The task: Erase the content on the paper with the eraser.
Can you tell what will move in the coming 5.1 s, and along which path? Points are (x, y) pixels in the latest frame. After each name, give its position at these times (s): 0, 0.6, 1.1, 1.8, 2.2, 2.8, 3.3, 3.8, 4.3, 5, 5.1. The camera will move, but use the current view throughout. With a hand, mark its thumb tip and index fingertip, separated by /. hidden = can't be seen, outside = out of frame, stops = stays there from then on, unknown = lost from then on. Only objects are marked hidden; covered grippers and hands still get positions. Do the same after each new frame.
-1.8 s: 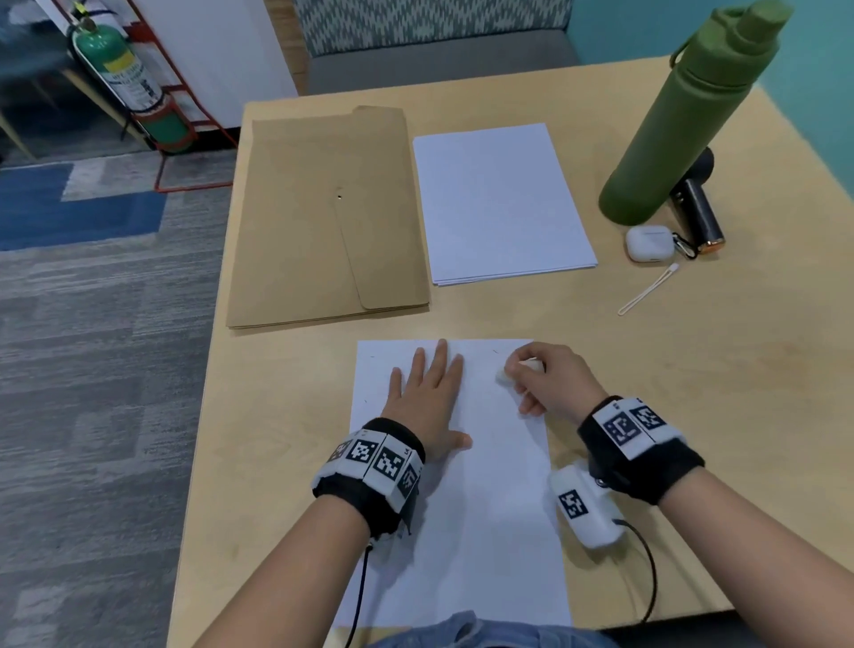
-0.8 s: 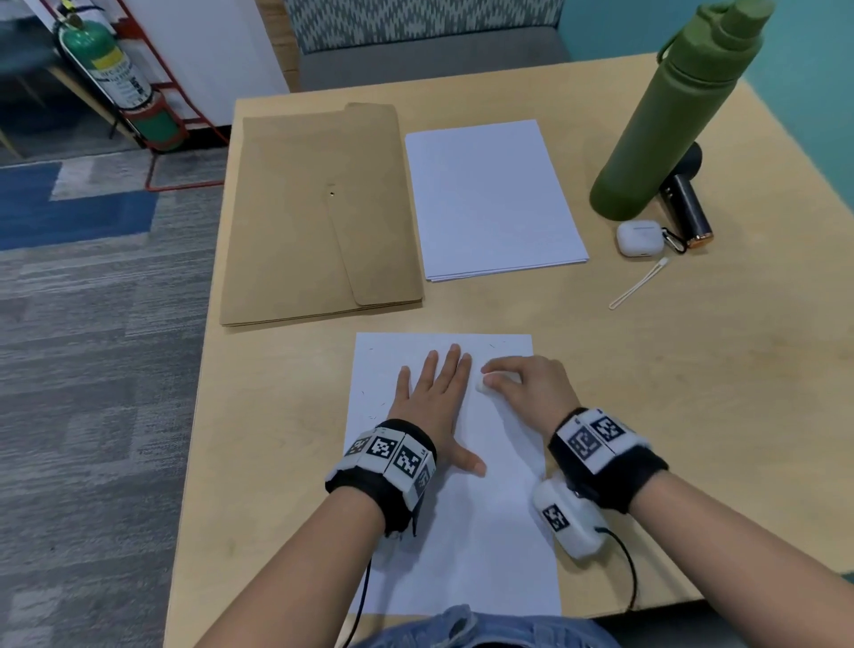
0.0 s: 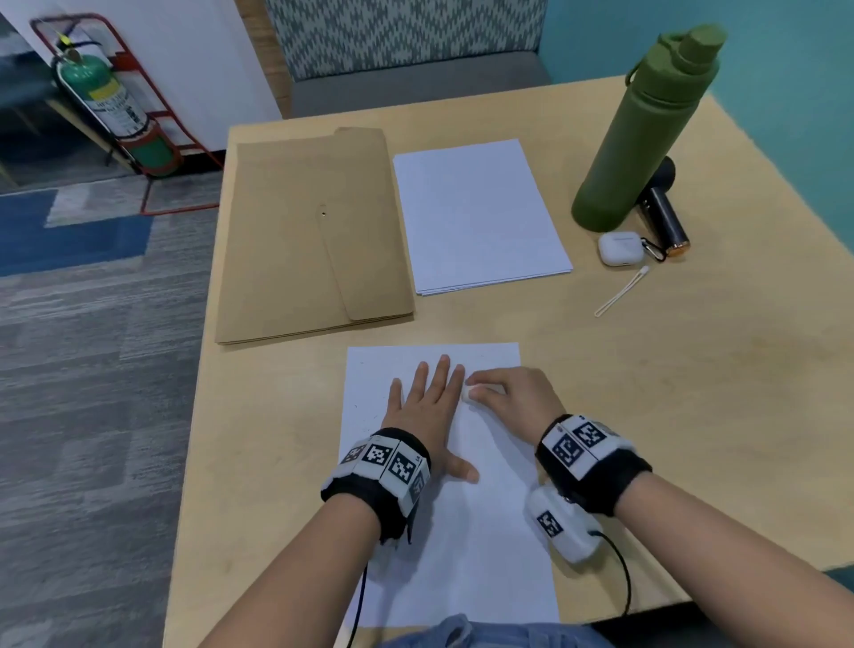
small white eraser: (478, 390) (499, 449) (497, 430) (507, 387) (512, 376) (510, 439) (511, 429) (516, 401) (523, 392) (530, 402) (524, 430)
left hand: (477, 478)/(458, 363) (495, 480)/(478, 371) (497, 478)/(461, 362) (500, 469)/(476, 362) (500, 472)/(481, 365) (496, 471)/(481, 364) (497, 473)/(484, 365) (498, 473)/(486, 366) (499, 474)/(487, 367) (518, 457)/(491, 367) (518, 461)/(487, 362)
right hand: (471, 390)/(464, 381) (490, 454)/(482, 441) (494, 428)/(488, 419) (499, 389)/(496, 378) (504, 374)/(500, 365) (502, 442)/(496, 430) (508, 429)/(502, 420) (509, 401)/(505, 393) (518, 391)/(514, 381) (522, 402)/(517, 393) (515, 430)/(510, 420)

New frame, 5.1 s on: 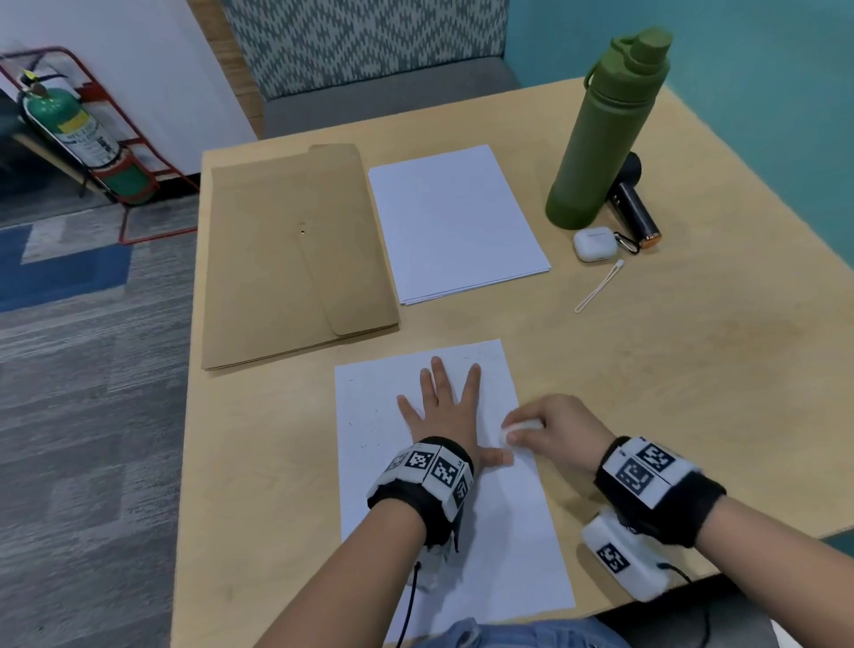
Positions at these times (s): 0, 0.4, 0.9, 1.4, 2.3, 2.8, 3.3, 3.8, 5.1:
small white eraser: (515, 430) (503, 387) (496, 378) (498, 408) (503, 357) (501, 353) (502, 384) (495, 352) (495, 341)
left hand: (512, 461)/(475, 366) (510, 467)/(470, 364) (511, 465)/(471, 364) (510, 463)/(471, 362) (502, 430)/(473, 348) (503, 429)/(473, 349) (504, 425)/(461, 344) (503, 426)/(463, 344) (483, 422)/(460, 347)
right hand: (507, 430)/(501, 421) (499, 389)/(495, 380) (491, 378)/(489, 370) (492, 409)/(487, 398) (501, 356)/(499, 359) (500, 346)/(498, 351) (497, 376)/(496, 380) (491, 344)/(491, 348) (492, 336)/(491, 340)

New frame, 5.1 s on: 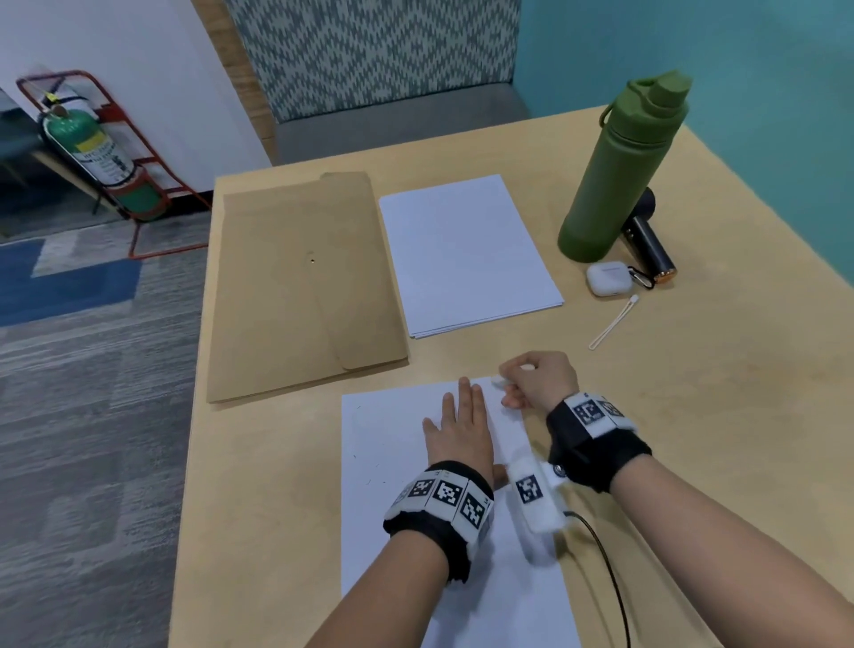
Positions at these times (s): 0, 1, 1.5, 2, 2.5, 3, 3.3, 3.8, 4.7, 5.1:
small white eraser: (507, 378) (510, 396) (493, 408) (491, 409) (480, 399) (471, 389) (489, 423) (494, 410) (482, 389) (480, 422)
left hand: (494, 464)/(471, 383) (487, 454)/(458, 378) (491, 469)/(453, 380) (493, 468)/(453, 380) (490, 464)/(453, 379) (486, 459)/(449, 376) (490, 472)/(452, 381) stops
right hand: (504, 373)/(503, 378) (503, 398)/(505, 393) (483, 405)/(486, 403) (479, 403)/(485, 402) (473, 391)/(478, 393) (463, 382)/(467, 381) (483, 419)/(486, 419) (489, 410)/(492, 411) (476, 382)/(480, 384) (473, 417)/(476, 418)

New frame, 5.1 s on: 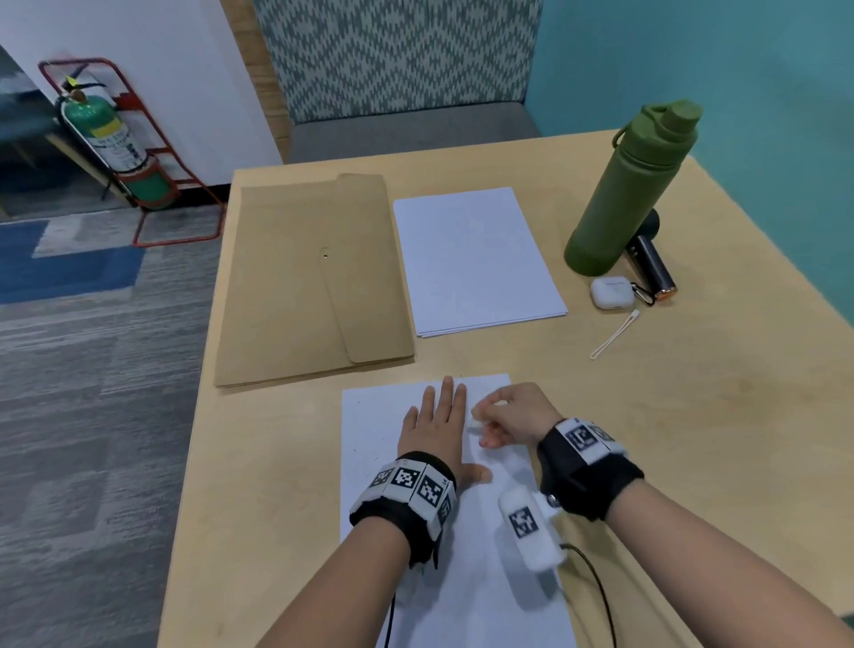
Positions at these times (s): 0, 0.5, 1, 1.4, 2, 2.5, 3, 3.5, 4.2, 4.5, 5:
small white eraser: (482, 422) (522, 396) (415, 484) (395, 508) (408, 444) (405, 487) (415, 435) (407, 478) (393, 448) (385, 451) (387, 461)
left hand: (491, 468)/(458, 381) (385, 428)/(386, 436) (387, 528)/(361, 414) stops
right hand: (475, 417)/(478, 418) (519, 392)/(521, 386) (413, 483)/(406, 478) (389, 515)/(381, 508) (398, 445)/(396, 440) (393, 492)/(388, 484) (408, 436)/(404, 430) (400, 480)/(392, 473) (383, 450)/(380, 444) (376, 451)/(372, 445) (378, 460)/(375, 448)

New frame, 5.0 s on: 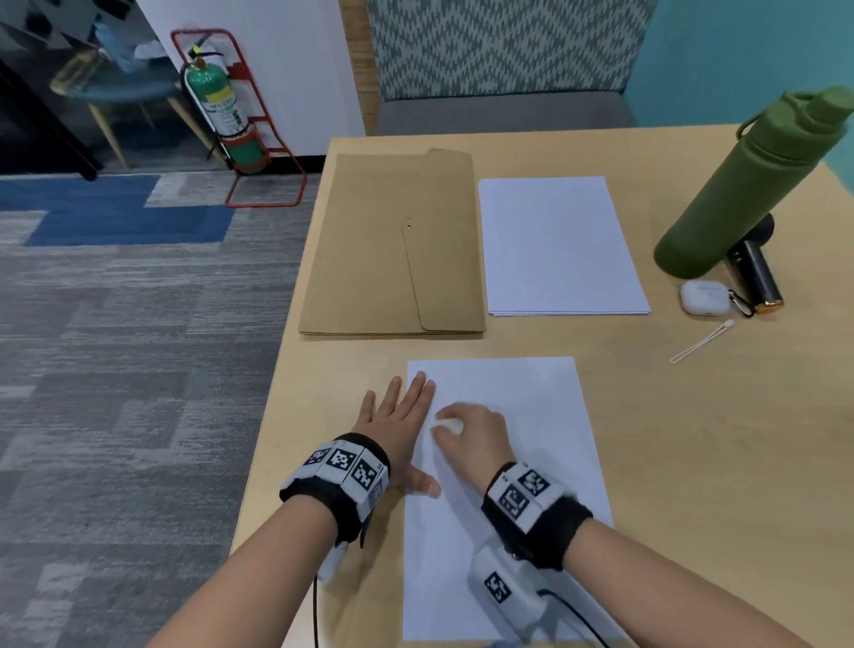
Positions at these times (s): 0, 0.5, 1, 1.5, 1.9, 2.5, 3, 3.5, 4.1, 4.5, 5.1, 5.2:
small white eraser: (447, 426) (462, 404) (434, 454) (438, 420) (435, 437) (436, 425) (445, 455) (451, 462) (438, 428) (432, 459) (447, 423) (461, 385)
right hand: (439, 423)/(436, 412) (451, 405)/(448, 395) (427, 455)/(417, 444) (427, 428)/(420, 417) (429, 442)/(417, 432) (428, 432)/(417, 421) (440, 458)/(428, 445) (448, 465)/(436, 454) (429, 436)/(421, 420) (426, 462)/(415, 448) (436, 428)/(431, 414) (444, 390)/(445, 377)

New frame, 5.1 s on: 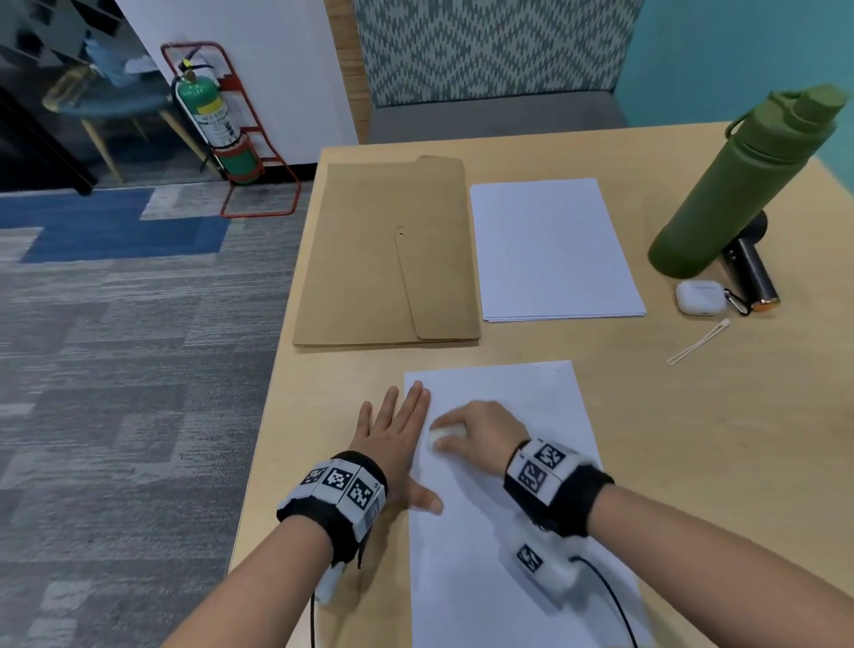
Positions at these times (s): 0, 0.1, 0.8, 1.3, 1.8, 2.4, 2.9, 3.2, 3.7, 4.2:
small white eraser: (444, 433) (458, 393) (461, 381) (451, 409) (468, 387) (446, 390) (452, 381) (452, 387) (452, 405) (431, 410)
left hand: (444, 508)/(424, 388) (444, 508)/(424, 388) (442, 458)/(422, 374) (442, 460)/(422, 376) (442, 460)/(422, 375) (443, 460)/(422, 375) (442, 462)/(422, 376) (442, 461)/(422, 376) (443, 460)/(421, 375) (446, 460)/(414, 373)
right hand: (433, 439)/(428, 424) (440, 399)/(441, 386) (452, 383)/(448, 375) (442, 407)/(438, 398) (459, 384)/(457, 377) (438, 392)/(437, 387) (443, 381)/(441, 376) (449, 383)/(445, 382) (449, 402)/(445, 397) (427, 407)/(423, 410)

